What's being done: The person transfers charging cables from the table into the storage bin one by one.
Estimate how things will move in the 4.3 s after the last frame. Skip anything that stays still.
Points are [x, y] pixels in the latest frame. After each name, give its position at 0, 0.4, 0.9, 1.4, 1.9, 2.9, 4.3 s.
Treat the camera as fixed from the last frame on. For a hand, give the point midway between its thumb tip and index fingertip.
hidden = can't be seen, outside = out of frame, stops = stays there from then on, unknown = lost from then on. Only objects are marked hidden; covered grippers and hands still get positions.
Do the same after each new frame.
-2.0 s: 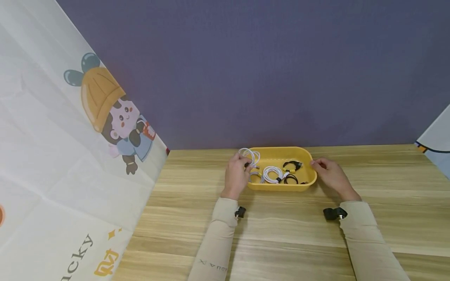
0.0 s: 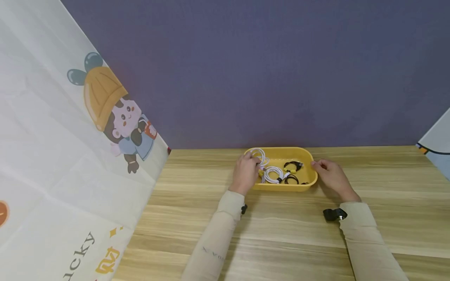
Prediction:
left hand: [263, 165] [262, 165] [262, 166] [262, 169] [259, 169] [260, 170] [247, 153]

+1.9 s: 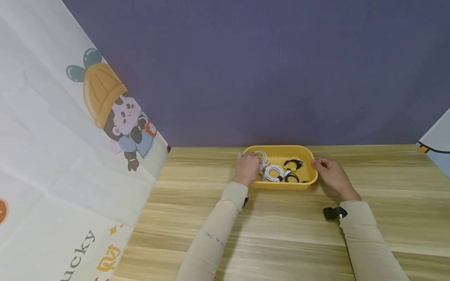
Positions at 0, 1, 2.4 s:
left hand: [260, 167] [260, 168] [248, 151]

